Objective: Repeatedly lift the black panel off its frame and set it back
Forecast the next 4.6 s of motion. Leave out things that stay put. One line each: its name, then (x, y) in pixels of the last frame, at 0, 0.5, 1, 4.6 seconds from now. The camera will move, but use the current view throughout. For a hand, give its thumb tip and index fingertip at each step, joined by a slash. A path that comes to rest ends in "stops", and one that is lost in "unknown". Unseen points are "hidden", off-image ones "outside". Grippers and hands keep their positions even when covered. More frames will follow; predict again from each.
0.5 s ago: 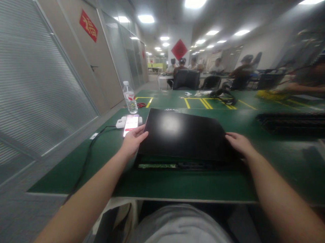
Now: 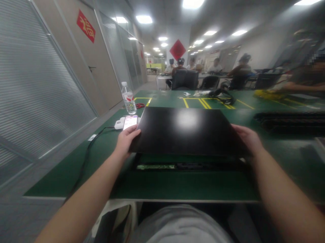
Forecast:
black flat panel: (188, 131) (196, 132) (229, 119) (238, 127)
left hand: (143, 131)/(141, 126) (145, 131)/(145, 128) (150, 140)/(151, 135) (149, 147)/(154, 144)
right hand: (232, 128)/(228, 127) (237, 129)/(238, 127) (248, 128)/(252, 126) (251, 139)/(256, 136)

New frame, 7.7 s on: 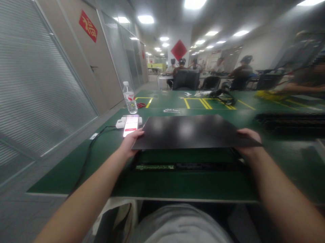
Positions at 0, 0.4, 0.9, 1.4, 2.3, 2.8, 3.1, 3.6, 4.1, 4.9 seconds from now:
black flat panel: (191, 132) (178, 133) (176, 133) (177, 133) (181, 135) (181, 136) stops
left hand: (145, 133)/(150, 127) (137, 130)/(139, 126) (132, 129)/(135, 118) (134, 130)/(137, 122) (141, 131)/(143, 125) (143, 132)/(146, 126) (143, 133)/(146, 127) (144, 133)/(147, 126) (146, 133)/(148, 126) (147, 134)/(148, 128)
right hand: (237, 132)/(233, 127) (226, 136)/(224, 135) (225, 135)/(219, 134) (228, 132)/(224, 130) (230, 130)/(227, 130) (235, 127)/(226, 131) (235, 127)/(226, 131) (235, 127)/(227, 131) (235, 127)/(227, 132) (229, 131)/(226, 133)

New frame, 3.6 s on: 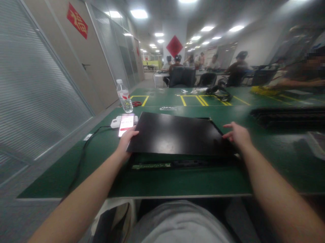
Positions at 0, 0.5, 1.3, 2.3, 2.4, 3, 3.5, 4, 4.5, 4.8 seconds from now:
right hand: (231, 123)/(223, 128) (230, 123)/(223, 128) (225, 127)/(222, 129) (223, 129)/(221, 131) stops

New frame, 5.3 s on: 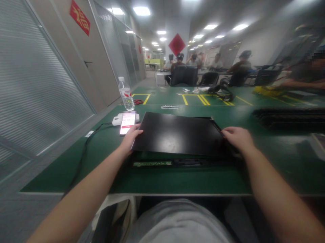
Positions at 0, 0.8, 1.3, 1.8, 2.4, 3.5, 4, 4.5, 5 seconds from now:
left hand: (143, 131)/(144, 125) (143, 131)/(143, 125) (143, 131)/(142, 126) (143, 131)/(142, 126) (144, 132)/(143, 126) (144, 132)/(143, 127) (145, 132)/(142, 129) (148, 135)/(145, 135) (148, 138)/(144, 138)

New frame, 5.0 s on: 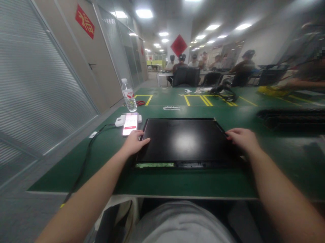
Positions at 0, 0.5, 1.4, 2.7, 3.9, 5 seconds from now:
left hand: (150, 139)/(146, 139) (150, 139)/(146, 137) (150, 140)/(146, 138) (151, 140)/(146, 136) (142, 139)/(143, 141) (147, 136)/(145, 128)

